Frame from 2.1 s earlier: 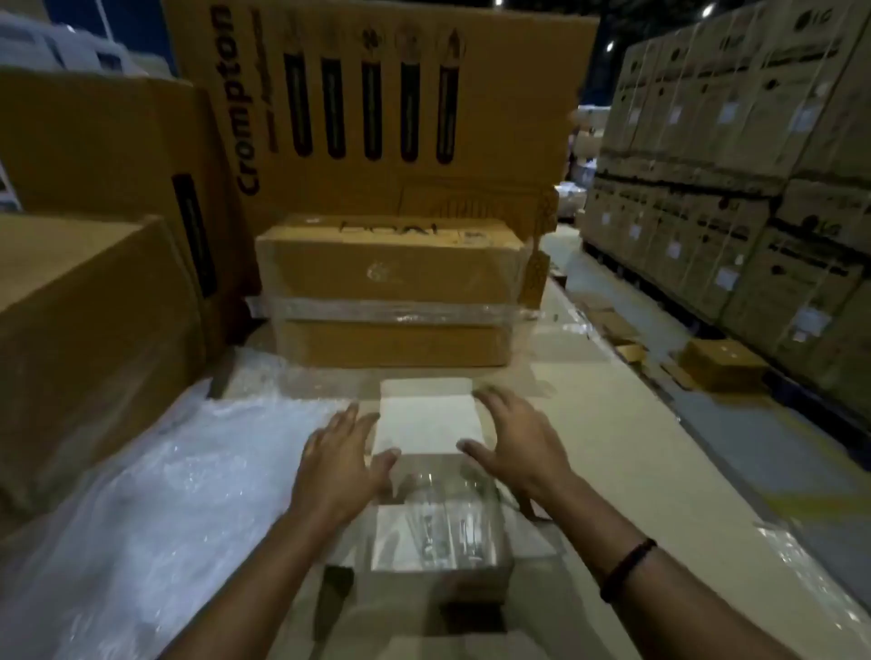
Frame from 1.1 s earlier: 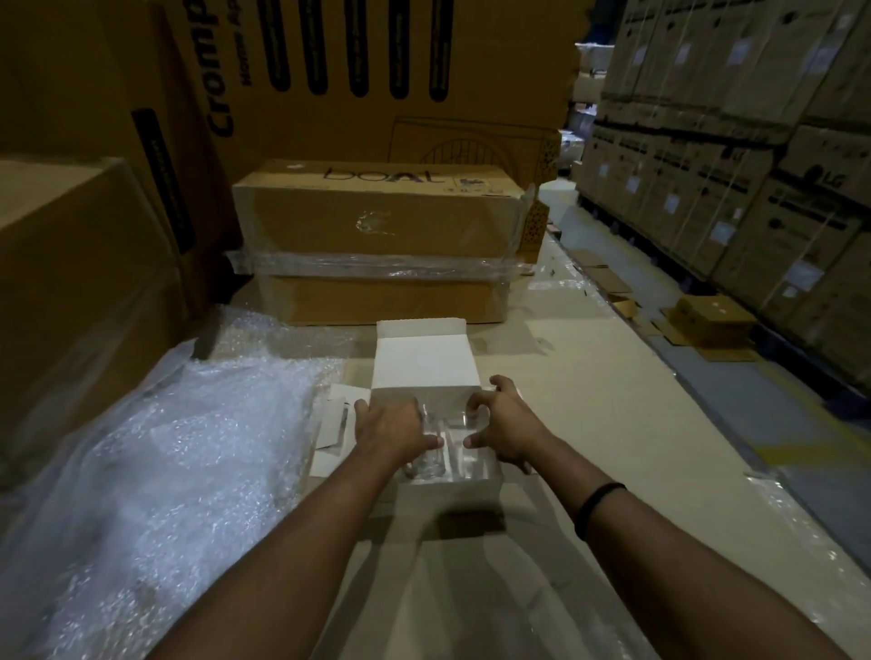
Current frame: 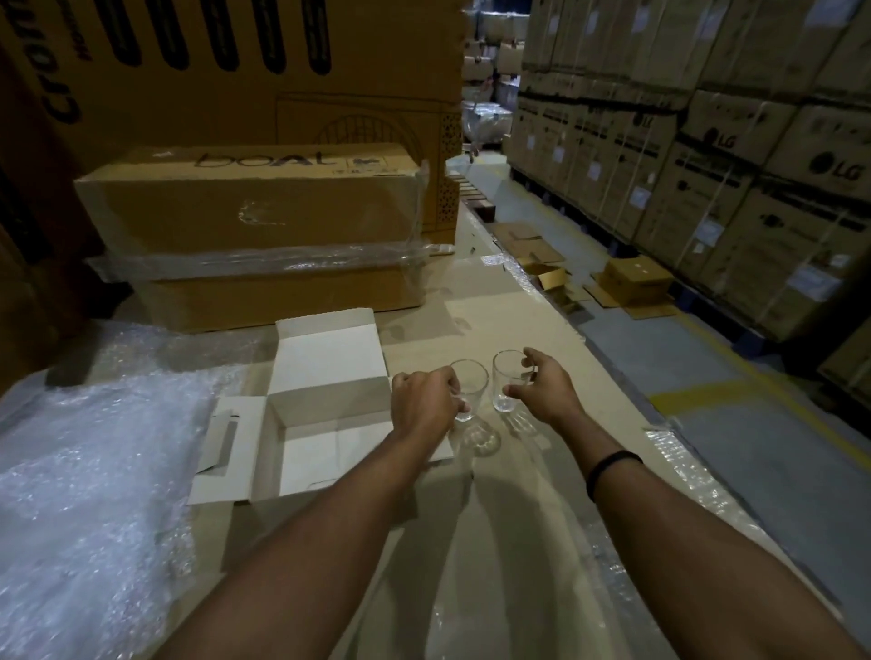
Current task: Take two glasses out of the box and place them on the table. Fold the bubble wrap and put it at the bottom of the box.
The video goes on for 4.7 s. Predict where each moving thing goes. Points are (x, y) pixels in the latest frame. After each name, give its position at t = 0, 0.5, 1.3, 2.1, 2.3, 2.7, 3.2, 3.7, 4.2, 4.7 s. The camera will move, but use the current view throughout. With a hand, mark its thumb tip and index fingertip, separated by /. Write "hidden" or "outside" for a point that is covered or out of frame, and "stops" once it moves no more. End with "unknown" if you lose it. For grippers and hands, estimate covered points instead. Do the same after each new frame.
small white cardboard box: (331, 438) (331, 438) (318, 413) stops
bubble wrap sheet: (102, 504) (102, 504) (102, 504) (74, 539) (97, 548) (246, 520) (399, 540) (375, 560) (386, 558) (429, 561)
left hand: (469, 399)/(457, 386) (370, 397)/(358, 375) (265, 469)/(262, 449) (16, 469)/(22, 461) (56, 496)/(74, 477) (159, 531)/(117, 502) (315, 647)/(334, 585) (255, 651)/(231, 625) outside outside/(320, 617)
right hand: (502, 392)/(526, 350) (447, 386)/(457, 345) (347, 456)/(349, 428) (277, 557)/(284, 518) (242, 471)/(239, 499) (277, 444)/(272, 450) (498, 487)/(526, 463) (448, 571)/(458, 504) (406, 591)/(415, 519) (300, 530)/(319, 512)

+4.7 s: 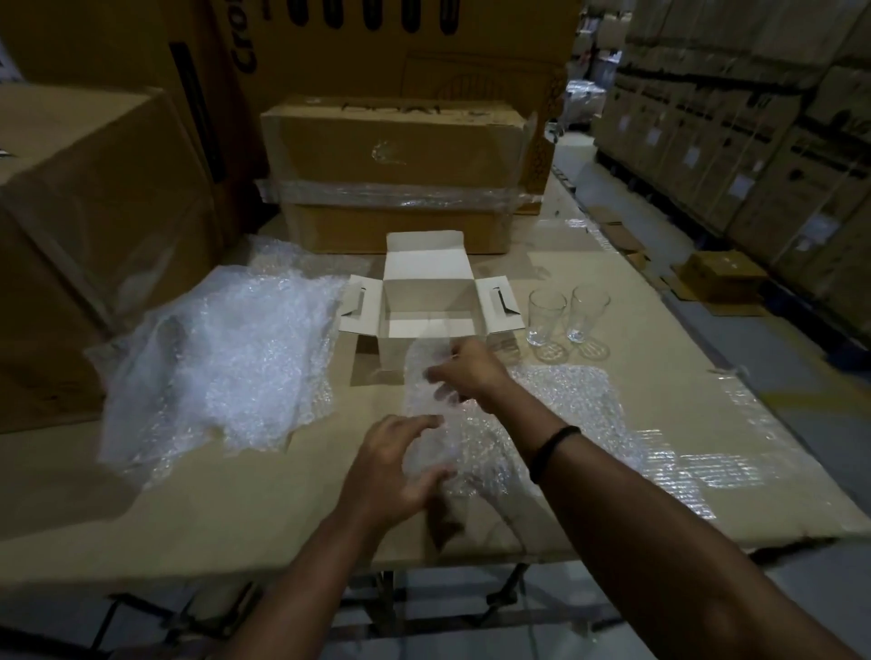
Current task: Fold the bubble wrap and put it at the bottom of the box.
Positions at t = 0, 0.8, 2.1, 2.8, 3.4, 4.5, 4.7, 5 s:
bubble wrap sheet: (510, 422) (520, 425) (471, 425) (463, 402) (456, 315) (430, 314) (425, 323) (426, 323)
left hand: (451, 457)/(442, 417) (476, 443)/(455, 400) (418, 428)/(422, 409) (431, 401)/(438, 401) (408, 314)/(411, 313) (399, 329)/(402, 306) (400, 339)/(396, 314) (414, 323)/(406, 299)
right hand: (423, 371)/(433, 368) (511, 414)/(515, 384) (461, 397)/(459, 397) (445, 483)/(460, 425) (496, 293)/(491, 283) (470, 328)/(455, 300) (460, 342)/(452, 314) (441, 327)/(441, 300)

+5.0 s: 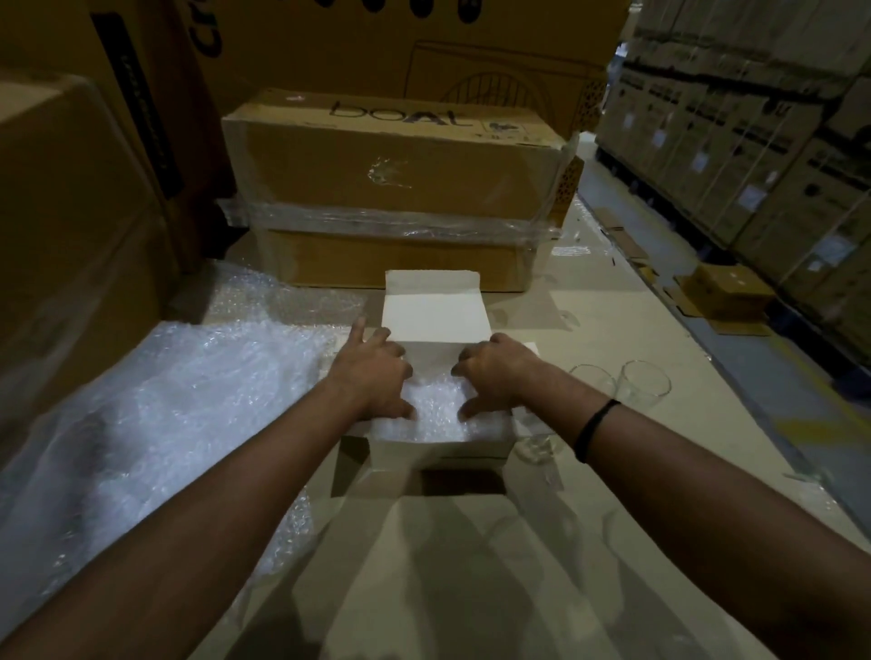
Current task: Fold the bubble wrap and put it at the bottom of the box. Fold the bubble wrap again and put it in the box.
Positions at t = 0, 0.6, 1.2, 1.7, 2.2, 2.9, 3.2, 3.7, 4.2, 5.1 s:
bubble wrap sheet: hidden hidden hidden (229, 455) (240, 461) (267, 483) (269, 476) (251, 498) (242, 502) (423, 426)
left hand: (421, 411)/(409, 371) (386, 421)/(384, 399) (393, 396)/(392, 390) (216, 441)/(210, 429) (254, 500)/(282, 486) (269, 473)/(215, 390) (224, 425)/(222, 427) (157, 455)/(180, 388) (91, 422)/(117, 376) (369, 526)/(380, 495)
right hand: (455, 415)/(453, 370) (495, 423)/(496, 407) (437, 418)/(435, 379) (355, 536)/(359, 484) (371, 452)/(368, 473) (323, 449)/(316, 439) (312, 444)/(307, 438) (294, 462)/(305, 433) (266, 473)/(294, 430) (498, 423)/(497, 384)

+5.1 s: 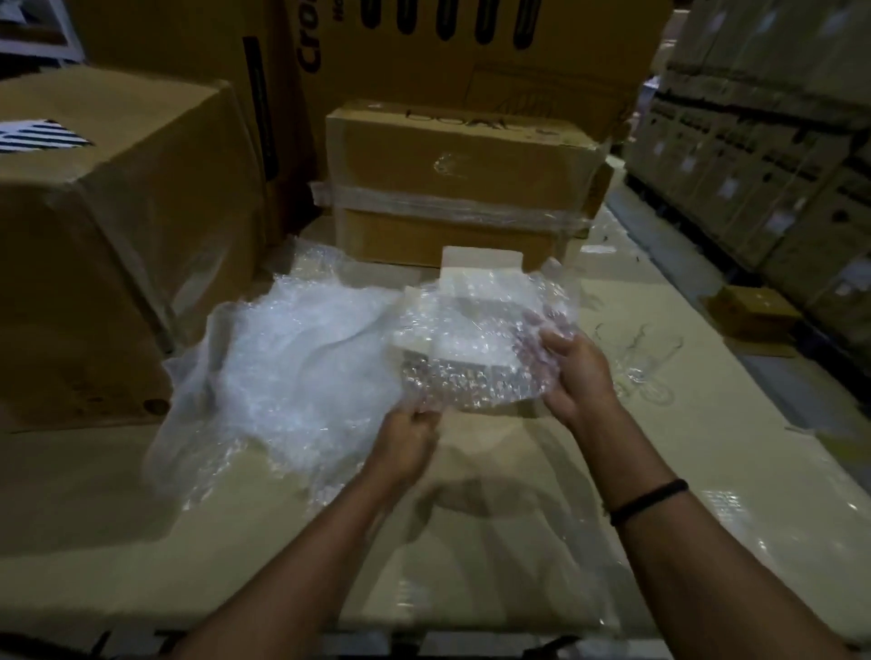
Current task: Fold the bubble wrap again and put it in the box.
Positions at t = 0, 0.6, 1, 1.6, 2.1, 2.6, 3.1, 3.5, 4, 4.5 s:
bubble wrap sheet: (479, 340) (538, 455) (543, 459) (594, 452) (607, 453) (592, 451) (570, 424) (502, 357) (481, 331) (483, 339)
left hand: (434, 413)/(443, 392) (443, 441)/(442, 423) (442, 428)/(429, 415) (501, 384)/(506, 391) (579, 468)/(570, 431) (551, 437)/(525, 428) (520, 388)/(505, 378) (449, 321)/(450, 314) (438, 315)/(444, 290) (455, 322)/(469, 305)
right hand: (539, 336)/(538, 310) (648, 439)/(679, 402) (570, 483)/(567, 434) (502, 466)/(511, 455) (649, 465)/(661, 476) (637, 434)/(662, 444) (605, 431)/(621, 411) (559, 360)/(572, 353) (527, 316)/(526, 306) (504, 325)/(497, 305)

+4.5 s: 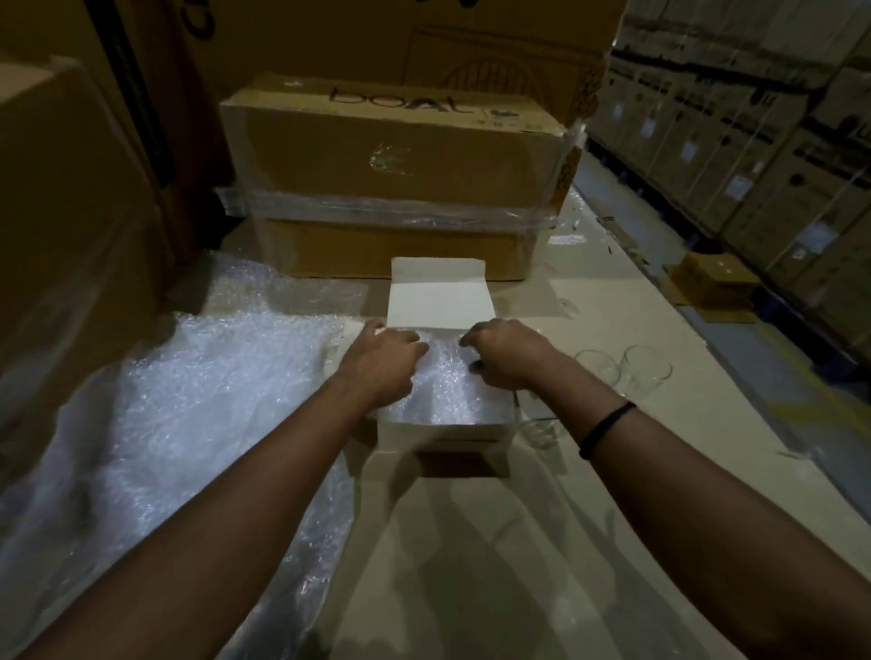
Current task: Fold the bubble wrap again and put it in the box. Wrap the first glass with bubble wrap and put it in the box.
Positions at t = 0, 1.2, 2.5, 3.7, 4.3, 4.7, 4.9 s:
bubble wrap sheet: hidden hidden (235, 463) (299, 534) (526, 459) (570, 535) (552, 545)
left hand: (410, 367)/(426, 341) (423, 402)/(400, 381) (377, 447)/(386, 420) (284, 474)/(270, 450) (419, 544)/(450, 534) (495, 589)/(480, 528) (467, 528)/(472, 524)
right hand: (469, 366)/(460, 338) (459, 412)/(477, 380) (484, 420)/(475, 394) (337, 490)/(344, 499) (535, 501)/(521, 482) (660, 471)/(632, 481) (641, 531)/(634, 502)

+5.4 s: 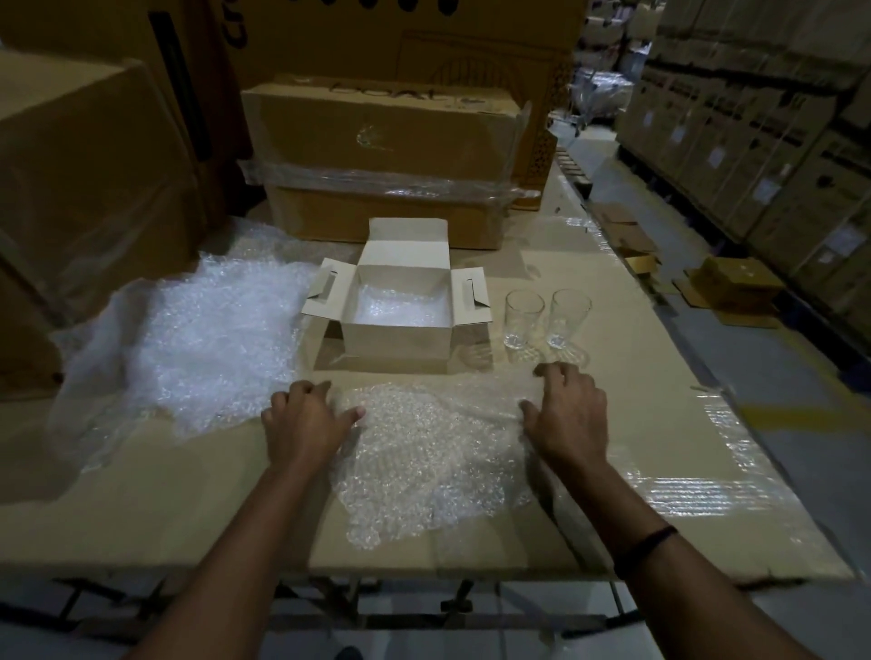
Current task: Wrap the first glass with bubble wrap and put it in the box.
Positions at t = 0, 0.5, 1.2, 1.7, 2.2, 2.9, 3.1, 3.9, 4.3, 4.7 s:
clear drinking glass: (521, 320) (521, 320) (521, 320) (521, 320) (521, 320) (521, 320) (521, 320) (521, 320) (522, 321) (457, 375)
bubble wrap sheet: (429, 456) (428, 448) (494, 417) (518, 422) (495, 396) (492, 401) (497, 401) (580, 408) (572, 406) (570, 398)
left hand: (358, 407)/(326, 384) (357, 401)/(357, 378) (392, 334)/(396, 314) (471, 413)/(473, 396) (460, 406)/(462, 389) (463, 382)/(457, 355) (473, 408)/(476, 390) (515, 363)/(496, 331) (534, 340)/(513, 319) (472, 392)/(464, 362)
right hand: (518, 403)/(535, 369) (451, 405)/(469, 366) (439, 425)/(433, 441) (563, 430)/(597, 409) (532, 425)/(523, 434) (525, 437)/(525, 431) (539, 422)/(529, 418) (586, 401)/(586, 401) (582, 401)/(579, 398) (582, 395)/(575, 399)

